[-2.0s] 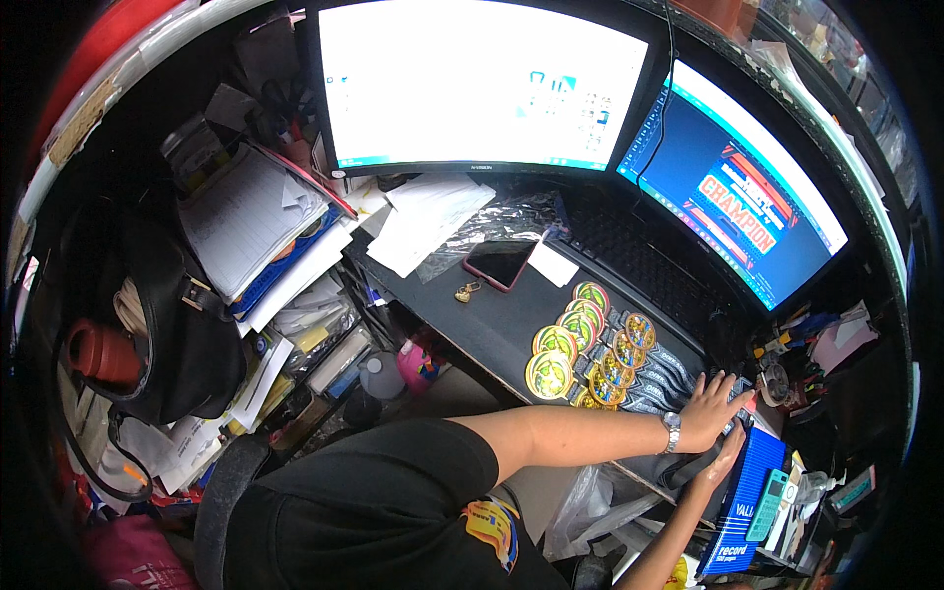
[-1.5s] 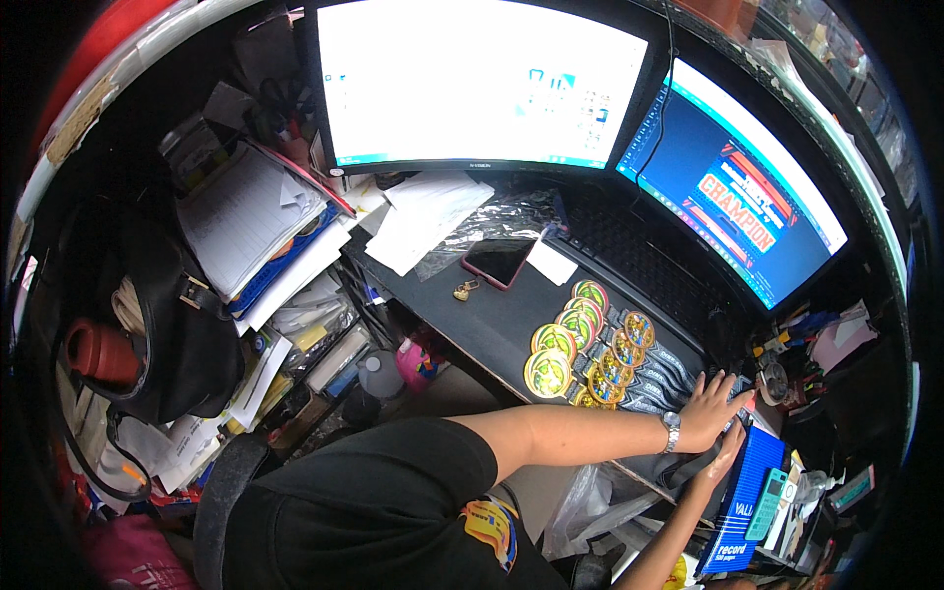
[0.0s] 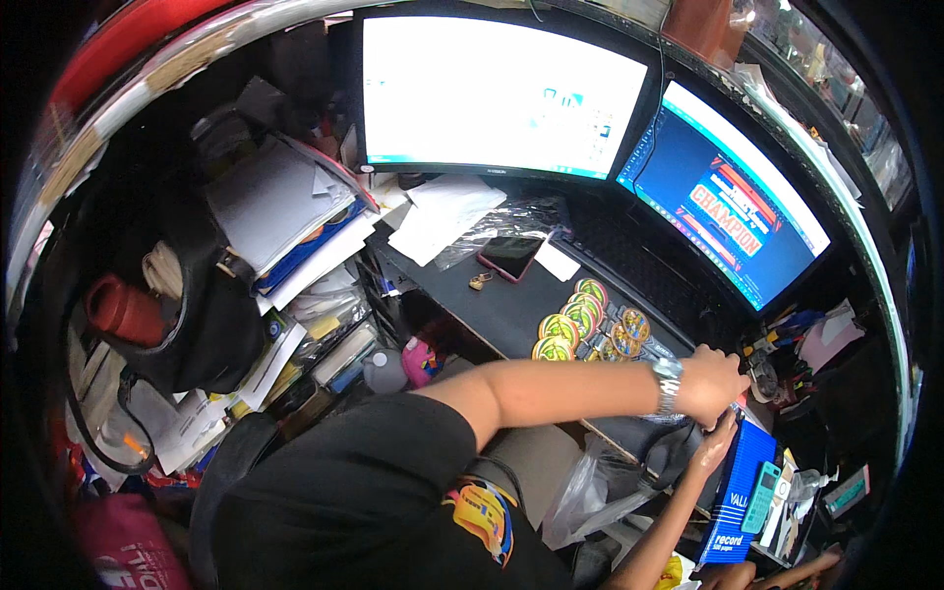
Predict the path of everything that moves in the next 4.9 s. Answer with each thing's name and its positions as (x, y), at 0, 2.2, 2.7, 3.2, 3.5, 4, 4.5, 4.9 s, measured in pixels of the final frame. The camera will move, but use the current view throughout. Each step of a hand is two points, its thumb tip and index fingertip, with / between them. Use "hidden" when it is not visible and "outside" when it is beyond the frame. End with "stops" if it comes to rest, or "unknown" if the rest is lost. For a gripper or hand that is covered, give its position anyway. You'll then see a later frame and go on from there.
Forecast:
bluish stack of clear plastic cases: hidden hidden (476, 307) (487, 301) (460, 273) stops
stack of clear plastic cases: hidden hidden (541, 328) (535, 329) (503, 301) stops
green medal with grey lanyard: (559, 330) (559, 330) (559, 330) (559, 330) (559, 330) (559, 330) (583, 309) (553, 307)

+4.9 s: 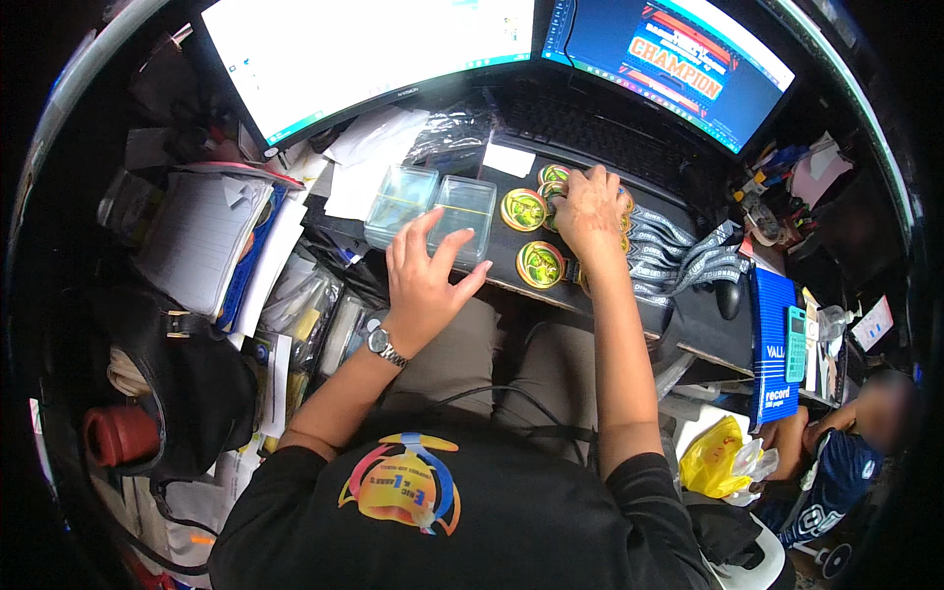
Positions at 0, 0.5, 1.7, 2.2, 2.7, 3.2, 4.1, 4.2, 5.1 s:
stack of clear plastic cases: (463, 218) (451, 240) (471, 226) stops
gold and green medal with grey lanyard: (624, 201) (624, 201) (624, 201) (624, 201) (605, 197) (639, 216) (732, 394) (736, 385) (730, 358)
left hand: (478, 264)/(466, 234) (449, 276)/(448, 271) (426, 236)/(493, 281) (528, 324)/(528, 305) (553, 316)/(548, 285) (593, 235)/(621, 260) (294, 53)/(302, 54) (299, 79)/(312, 81) (572, 377)/(611, 244)
right hand: (551, 202)/(557, 187) (479, 236)/(479, 229) (466, 242)/(465, 160) (605, 197)/(611, 183) (595, 199)/(623, 182) (653, 203)/(648, 196) (709, 365)/(716, 329) (720, 356)/(727, 323) (594, 339)/(613, 326)

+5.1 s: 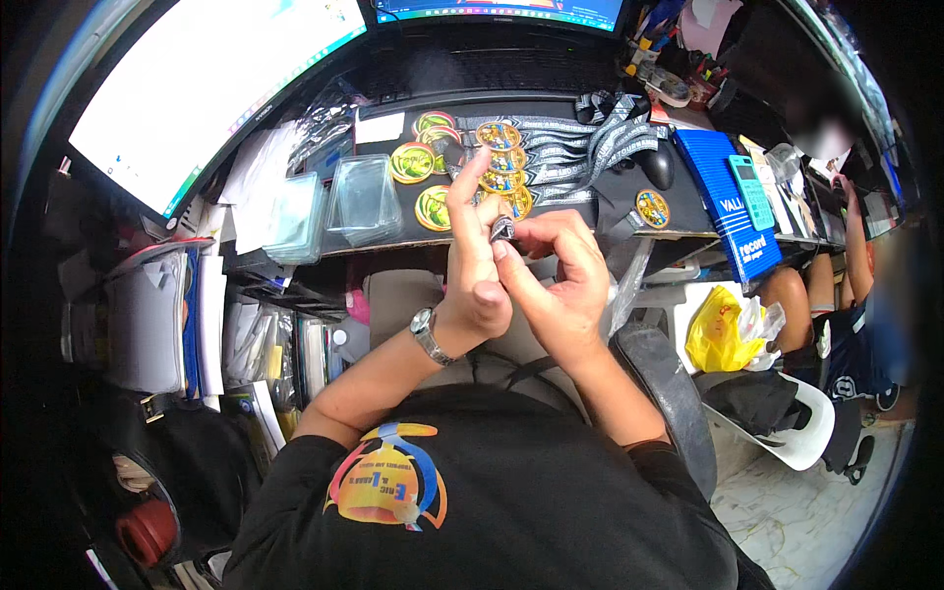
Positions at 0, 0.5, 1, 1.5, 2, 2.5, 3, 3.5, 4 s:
gold and green medal with grey lanyard: (652, 208) (679, 199) (718, 218) (720, 220) (676, 206) (663, 208) (661, 208) (651, 211) (649, 236)
left hand: (460, 293)/(479, 152) (558, 336)/(480, 169) (546, 237)/(553, 215) (562, 249)/(574, 255) (578, 325)/(580, 333) (581, 341)/(578, 345) (605, 368)/(600, 348) (599, 310)/(612, 287) (590, 279)/(591, 287)
right hand: (502, 250)/(514, 229) (515, 253)/(518, 236) (561, 233)/(551, 233) (568, 247)/(567, 244) (626, 248)/(624, 249) (620, 251)/(612, 250) (617, 251)/(603, 250) (616, 259)/(612, 251) (624, 243)/(616, 233)

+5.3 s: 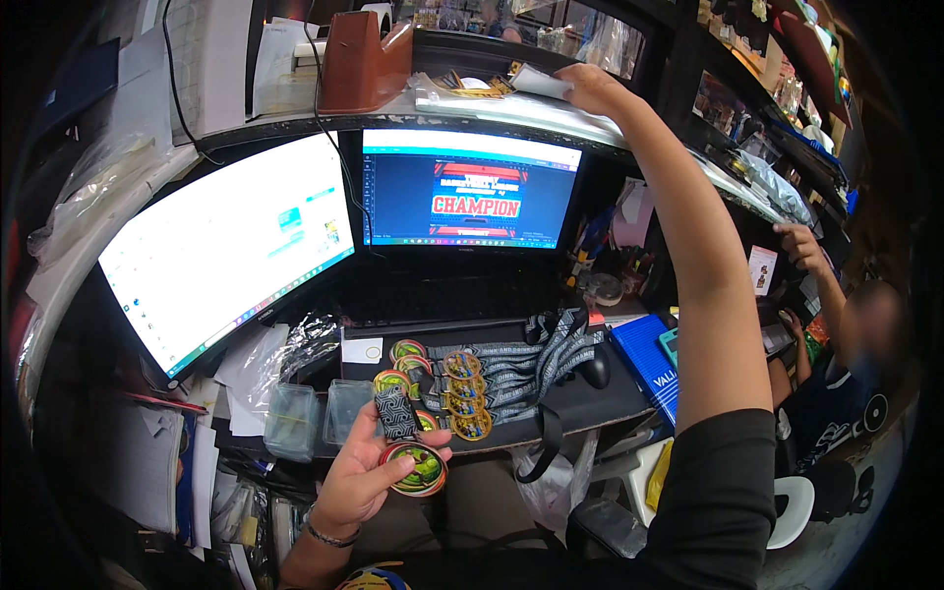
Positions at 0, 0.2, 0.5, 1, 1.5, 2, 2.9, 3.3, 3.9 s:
gold and green medal with grey lanyard: (415, 468) (410, 469) (425, 477) (448, 490) (487, 500) (510, 501) (535, 483) (533, 478) (556, 474)
black 3rd place printed sheet: (540, 83) (557, 68) (650, 129) (734, 356) (739, 383) (728, 384) (707, 391) stops
left hand: (410, 458)/(399, 395) (407, 458)/(395, 397) (424, 469)/(415, 404) (449, 478)/(431, 409) (492, 488)/(477, 423) (512, 491)/(504, 434) (541, 477)/(537, 431) (543, 471)/(535, 432) (515, 442)/(540, 443)
right hand: (573, 92)/(554, 77) (596, 75)/(581, 60) (686, 162)/(667, 133) (739, 384)/(739, 369) (735, 413)/(740, 398) (734, 410)/(737, 399) (556, 478)/(561, 457) (540, 475)/(551, 456) (566, 458)/(573, 452)

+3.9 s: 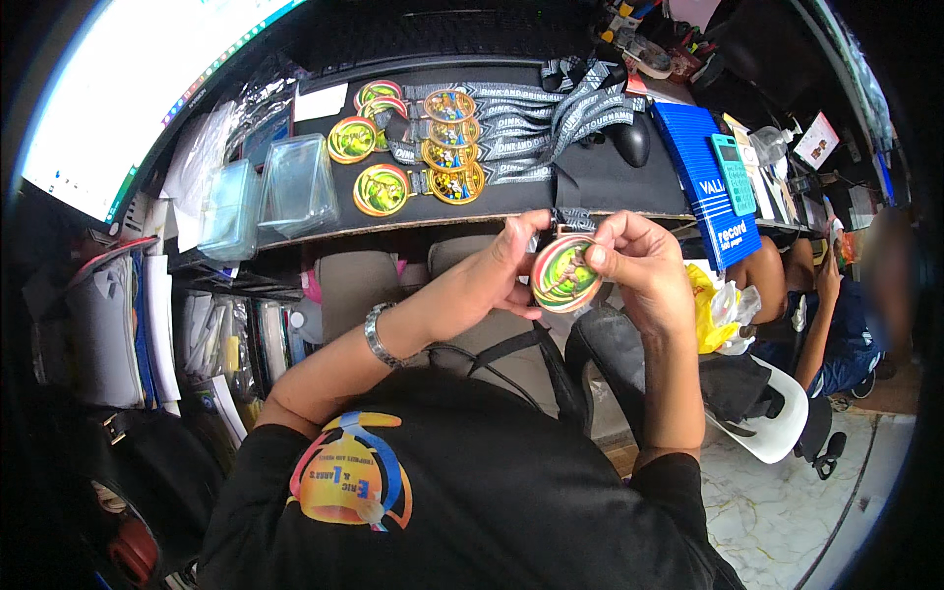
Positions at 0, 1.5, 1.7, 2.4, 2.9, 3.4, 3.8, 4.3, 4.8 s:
gold and green medal with grey lanyard: (566, 273) (550, 255) (541, 257) (534, 301) (510, 275) (415, 170) (380, 126) (328, 126) (304, 181)
left hand: (508, 211)/(549, 222) (528, 253)/(520, 189) (540, 278)/(550, 224) (524, 315)/(550, 276) (506, 293)/(520, 249) (324, 178)/(285, 147) (315, 171)/(289, 153) (259, 144)/(241, 130) (244, 146)/(240, 131)
right hand: (584, 252)/(595, 244) (563, 243)/(559, 249) (556, 239)/(549, 244) (580, 290)/(545, 231) (532, 271)/(533, 254) (432, 166)/(445, 162) (394, 115)/(401, 118) (344, 110)/(347, 113) (306, 165)/(318, 154)

